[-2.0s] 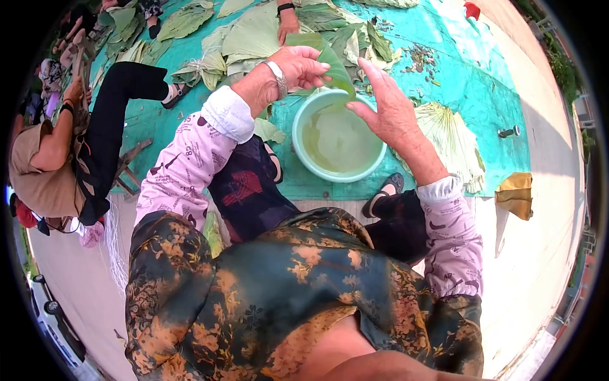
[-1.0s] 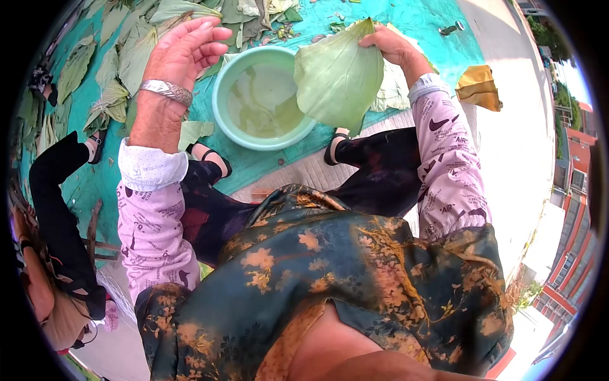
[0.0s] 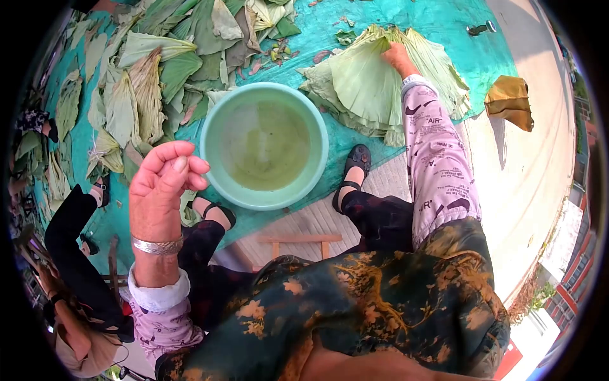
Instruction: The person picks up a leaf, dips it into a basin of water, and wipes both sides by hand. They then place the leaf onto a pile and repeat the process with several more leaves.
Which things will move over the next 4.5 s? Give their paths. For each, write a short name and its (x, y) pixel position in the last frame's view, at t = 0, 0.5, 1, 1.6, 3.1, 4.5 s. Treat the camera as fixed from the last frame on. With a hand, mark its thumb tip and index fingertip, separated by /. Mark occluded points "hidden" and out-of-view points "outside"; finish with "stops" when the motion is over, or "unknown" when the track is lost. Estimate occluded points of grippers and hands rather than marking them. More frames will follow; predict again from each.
green lotus leaf: (366, 81) (365, 97) stops
green lotus leaf with brown edges: hidden hidden (148, 189) (148, 189) (149, 176) (254, 163)
left hand: (180, 158)/(189, 147) (193, 147)/(201, 137) (233, 179)/(240, 172) (200, 194)/(204, 185) (159, 176)/(158, 178) (207, 155)/(204, 151)
right hand: (381, 53)/(382, 48) (381, 50)/(394, 34) (367, 64)/(376, 48) (286, 99)/(273, 86) (258, 153)/(237, 137) (257, 134)/(252, 115)

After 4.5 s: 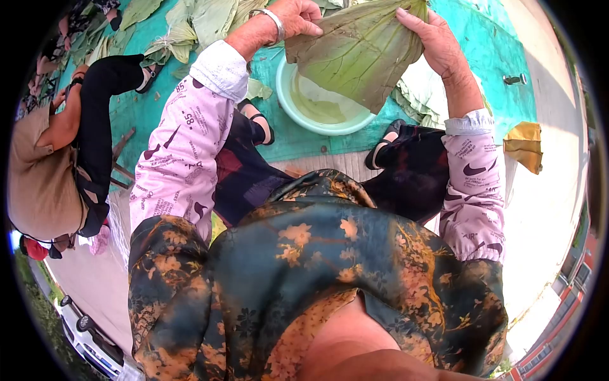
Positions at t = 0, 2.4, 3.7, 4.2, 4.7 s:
green lotus leaf with brown edges: (360, 52) hidden (359, 78) hidden hidden

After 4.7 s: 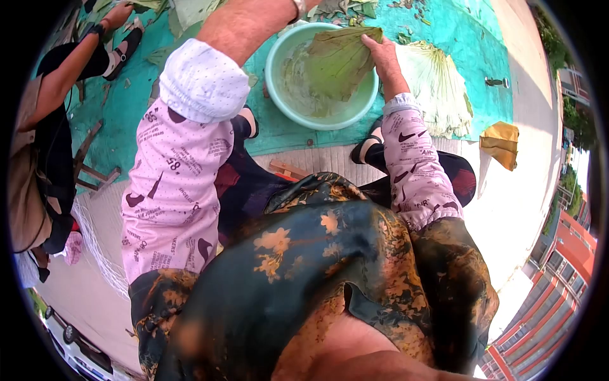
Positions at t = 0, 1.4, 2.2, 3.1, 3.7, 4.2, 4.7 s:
green lotus leaf with brown edges: hidden (415, 78) (413, 96) stops

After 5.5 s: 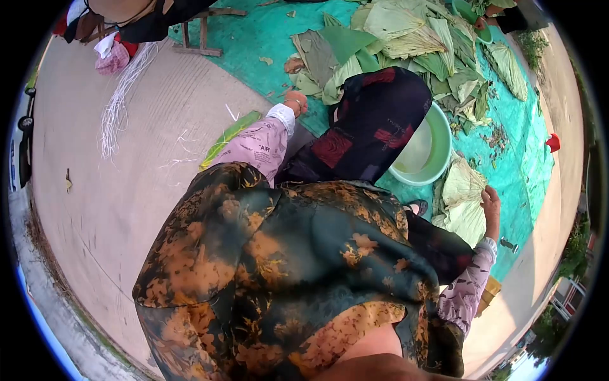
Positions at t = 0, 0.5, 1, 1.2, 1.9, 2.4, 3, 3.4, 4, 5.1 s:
half-brown, half-green lotus leaf: (317, 55) (317, 55) (317, 55) (320, 48) (427, 127) (441, 153) (445, 153) (445, 155) (450, 158) (453, 156)
left hand: (304, 101)/(305, 104) (324, 87)/(322, 89) (312, 71)/(309, 70) (307, 60)/(306, 58) (490, 125)/(487, 123) (472, 139)/(475, 130) (464, 137)/(466, 130) (456, 139)/(456, 132) (443, 125)/(448, 121) (442, 86)/(441, 81)
right hand: (484, 191)/(486, 185) (480, 195)/(482, 191) (482, 185)/(483, 180) (482, 189)/(485, 183) (466, 150)/(487, 136) (490, 164)/(486, 157) (496, 167)/(492, 166) (497, 170)/(493, 168) (502, 176)/(500, 172) (496, 173)/(495, 170)

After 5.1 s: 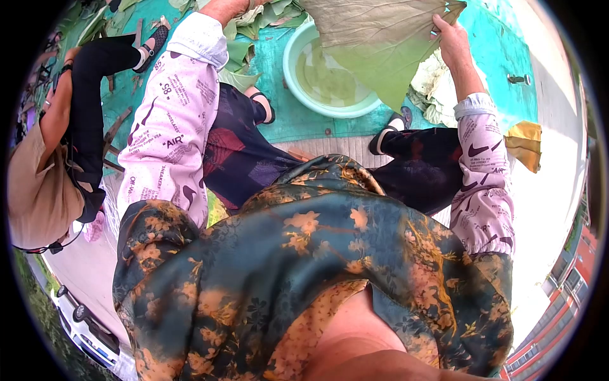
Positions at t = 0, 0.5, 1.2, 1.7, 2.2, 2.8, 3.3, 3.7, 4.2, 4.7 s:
half-brown, half-green lotus leaf: (379, 40) (367, 58) (356, 74) (358, 77) (343, 73) (358, 79) (355, 87) (360, 71) (363, 61) (366, 49)

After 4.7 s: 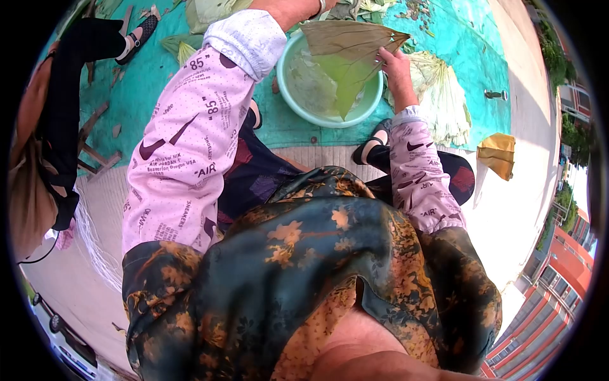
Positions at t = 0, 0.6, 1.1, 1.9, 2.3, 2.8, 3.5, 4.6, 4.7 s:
green lotus leaf with brown edges: (422, 76) (422, 76) (422, 76) (422, 76) (422, 76) (422, 76) (406, 95) (419, 103) (420, 103)
half-brown, half-green lotus leaf: (348, 57) (340, 71) (329, 65) (356, 61) (368, 79) (381, 66) (432, 83) (458, 96) (468, 96)
left hand: (333, 0)/outside (314, 42)/(315, 35) (299, 37)/(295, 34) (314, 35)/(311, 28) (342, 55)/(343, 46) (374, 38)/(373, 32) (434, 93)/(429, 89) (462, 85)/(459, 79) (472, 85)/(469, 78)
right hand: (380, 49)/(379, 46) (375, 54)/(373, 51) (350, 78)/(352, 80) (385, 65)/(385, 60) (395, 88)/(393, 85) (447, 113)/(446, 111) (429, 114)/(424, 114) (443, 122)/(439, 120) (443, 124)/(442, 122)

